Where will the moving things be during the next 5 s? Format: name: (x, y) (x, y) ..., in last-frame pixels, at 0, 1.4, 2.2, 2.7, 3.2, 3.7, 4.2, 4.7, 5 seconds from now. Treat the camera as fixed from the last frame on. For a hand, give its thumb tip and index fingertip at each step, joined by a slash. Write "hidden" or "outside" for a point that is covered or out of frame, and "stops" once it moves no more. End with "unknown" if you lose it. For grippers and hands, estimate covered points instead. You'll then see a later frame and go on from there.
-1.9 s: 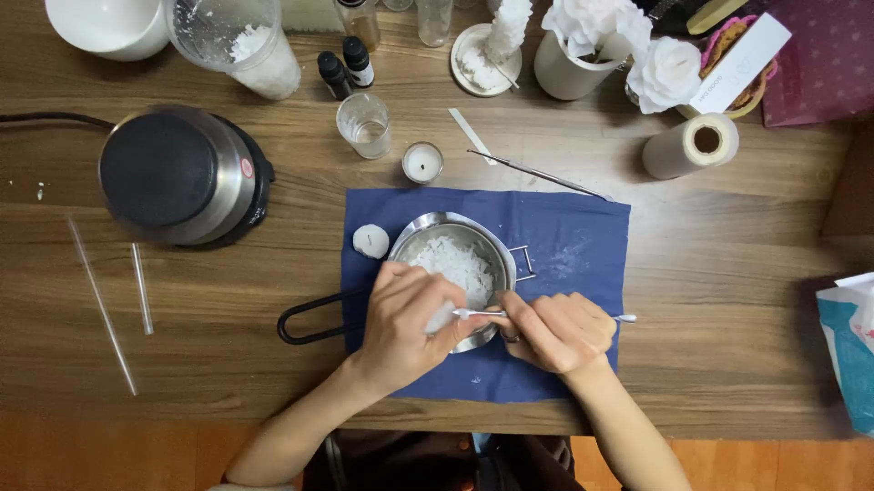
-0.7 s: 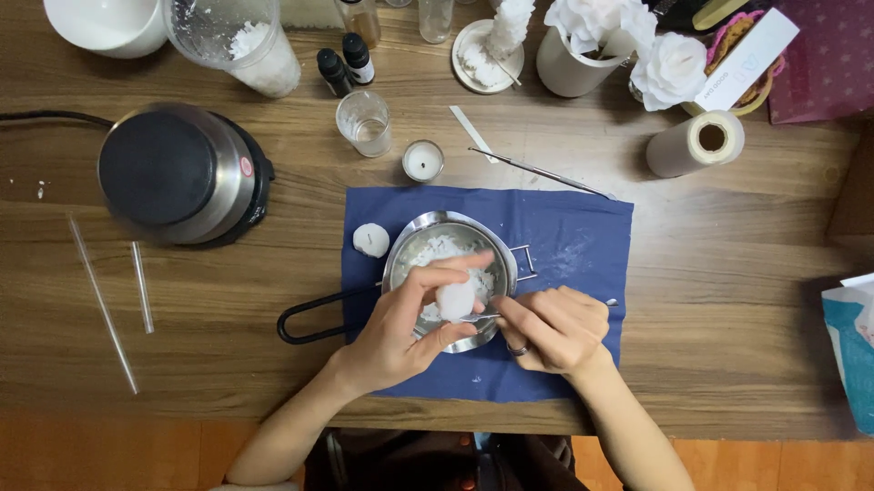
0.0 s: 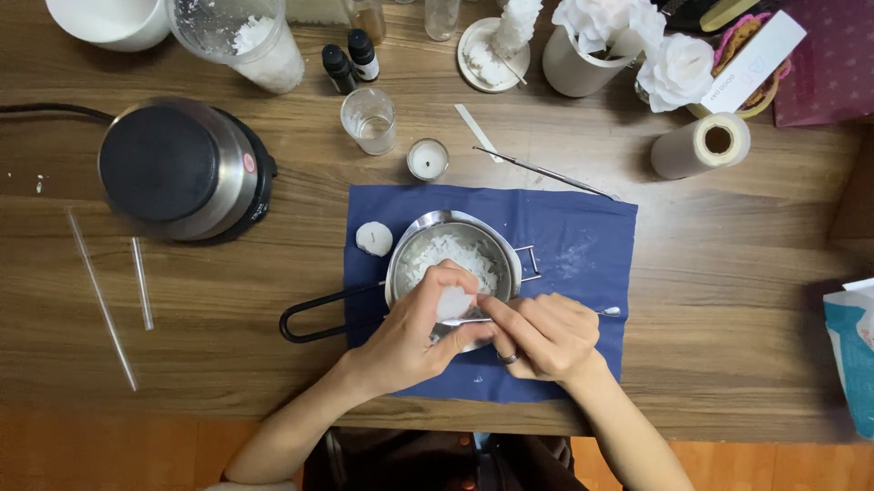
white wax piece: (452, 301) (453, 303) (446, 325) (446, 307) (447, 318) (439, 331) (444, 312) (445, 323) (443, 328)
left hand: (489, 327)/(475, 292) (487, 315)/(469, 298) (486, 315)/(464, 333) (489, 317)/(468, 302) (485, 320)/(467, 323) (485, 319)/(457, 336) (487, 317)/(466, 307) (488, 322)/(467, 323) (487, 316)/(460, 332)
right hand: (493, 326)/(484, 303) (501, 319)/(495, 310) (506, 320)/(497, 313) (505, 321)/(496, 310) (506, 327)/(498, 313) (508, 325)/(497, 310) stops

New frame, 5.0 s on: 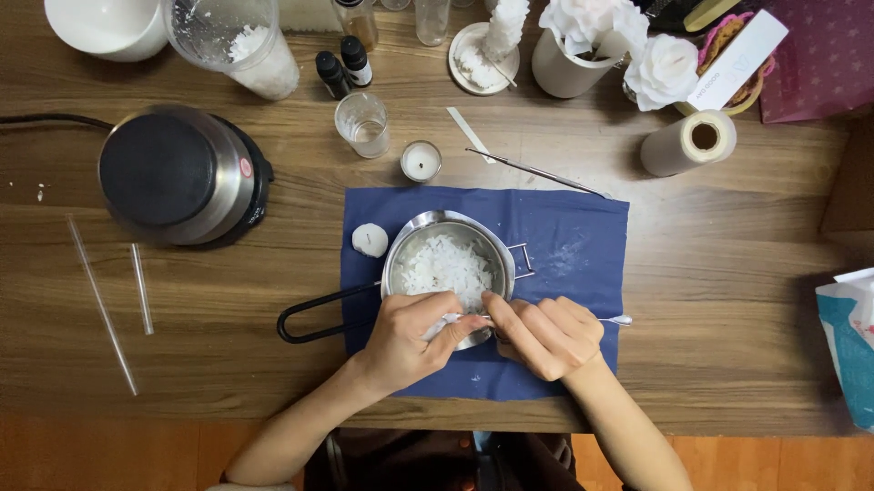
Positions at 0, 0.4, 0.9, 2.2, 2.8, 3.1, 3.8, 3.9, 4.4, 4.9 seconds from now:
white wax piece: (437, 326) (439, 295) (446, 304) (431, 308) (442, 288) (440, 289) (436, 289) (440, 292) (450, 305) (447, 309)
left hand: (480, 313)/(454, 330) (458, 313)/(459, 274) (468, 323)/(475, 295) (459, 296)/(467, 302) (456, 291)/(458, 268) (439, 298)/(460, 270) (475, 319)/(456, 275) (478, 315)/(461, 279) (476, 316)/(471, 302) (479, 312)/(469, 308)
right hand: (498, 321)/(488, 302) (502, 304)/(496, 285) (495, 305)/(488, 289) (493, 306)/(493, 291) (499, 308)/(496, 287) (494, 311)/(486, 290) (492, 308)/(488, 292) (486, 313)/(480, 299) (497, 315)/(488, 310) (493, 316)/(484, 306)

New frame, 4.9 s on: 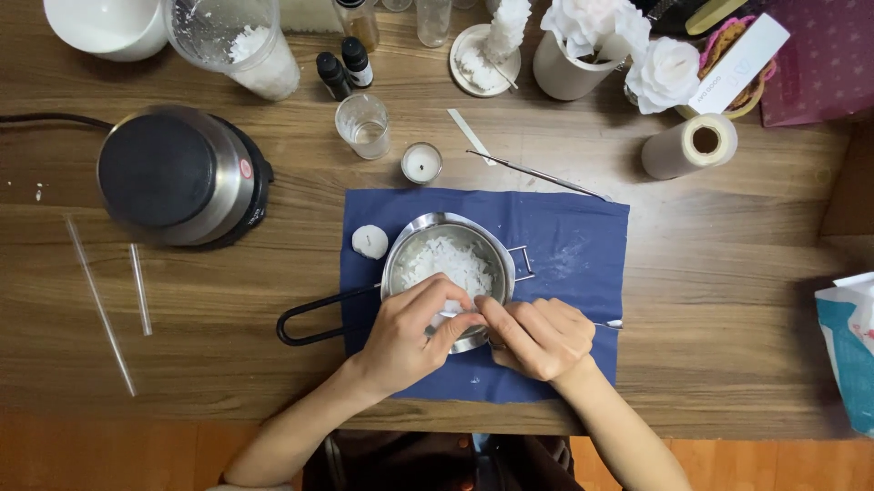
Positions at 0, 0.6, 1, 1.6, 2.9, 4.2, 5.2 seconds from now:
metal double-ended carving spatula: (531, 319) (531, 318) (527, 319) (534, 320) (558, 321) (528, 305) (526, 312)
left hand: (480, 314)/(471, 310) (478, 312)/(477, 302) (475, 305)/(472, 307) (478, 307)/(464, 313) (475, 306)/(471, 315) (452, 291)/(478, 274) (476, 315)/(462, 273)
right hand: (494, 318)/(486, 308) (499, 317)/(486, 309) (495, 313)/(481, 308) (498, 319)/(486, 298) (498, 308)/(502, 301) (505, 307)/(483, 286) (495, 304)/(488, 296)

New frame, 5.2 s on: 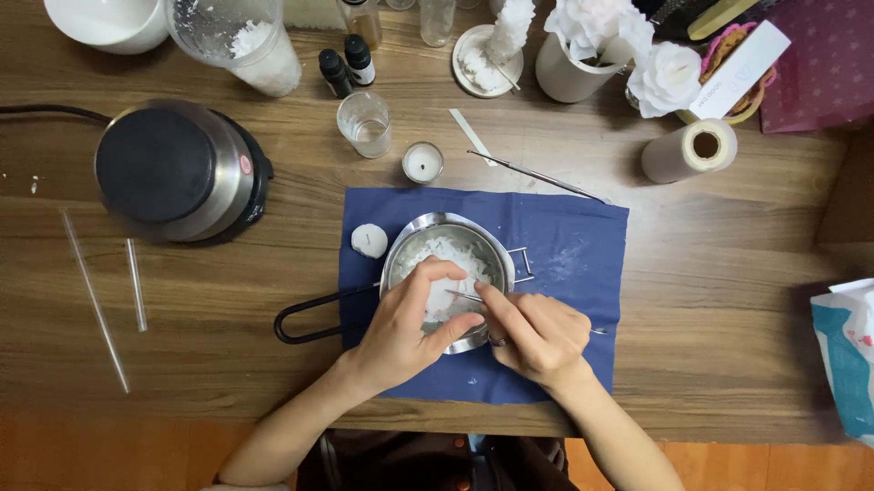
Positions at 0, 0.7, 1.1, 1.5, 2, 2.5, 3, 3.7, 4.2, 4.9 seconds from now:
white wax piece: (442, 296) (438, 297) (438, 298) (448, 296) (450, 309) (456, 305) stops
metal double-ended carving spatula: (526, 312) (515, 322) (516, 324) (526, 309) (543, 321) (549, 328) (551, 325) (544, 329) (544, 330) (558, 326)
left hand: (476, 315)/(462, 272) (470, 305)/(450, 284) (468, 305)/(450, 284) (469, 313)/(460, 271) (466, 335)/(474, 274) (481, 328)/(467, 280) (487, 329)/(475, 282) (489, 321)/(476, 282) (486, 322)/(475, 282) (479, 324)/(476, 288)
right hand: (495, 304)/(488, 296) (485, 312)/(478, 309) (486, 317)/(478, 313) (498, 304)/(490, 293) (501, 308)/(496, 297) (491, 308)/(482, 300) (493, 299)/(489, 304) (487, 304)/(486, 309) (489, 312)/(481, 310) (517, 332)/(482, 316)

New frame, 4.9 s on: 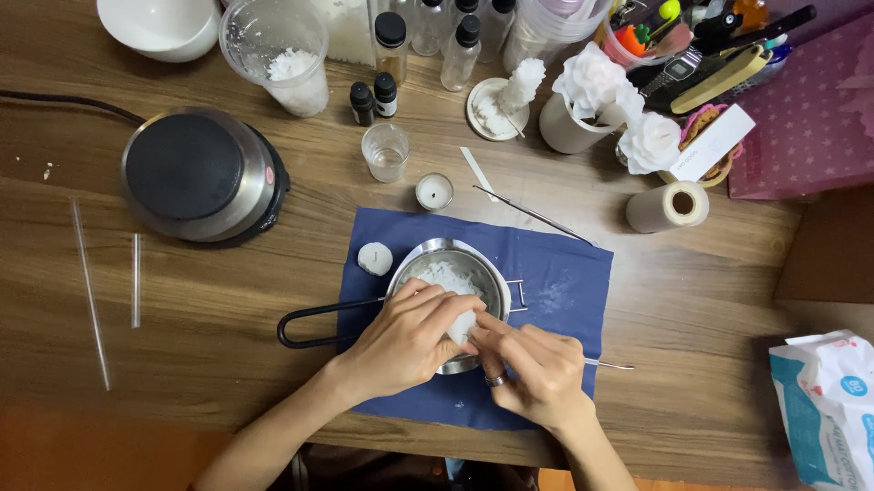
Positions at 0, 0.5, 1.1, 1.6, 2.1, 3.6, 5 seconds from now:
left hand: (476, 345)/(477, 310) (479, 347)/(475, 307) (480, 330)/(470, 286) (484, 338)/(472, 297) (484, 329)/(475, 297) stops
right hand: (512, 355)/(481, 337) (486, 341)/(481, 341) (487, 326)/(483, 329) (489, 325)/(485, 324) (487, 325)/(484, 324) (489, 333)/(481, 330) (486, 343)/(482, 337)

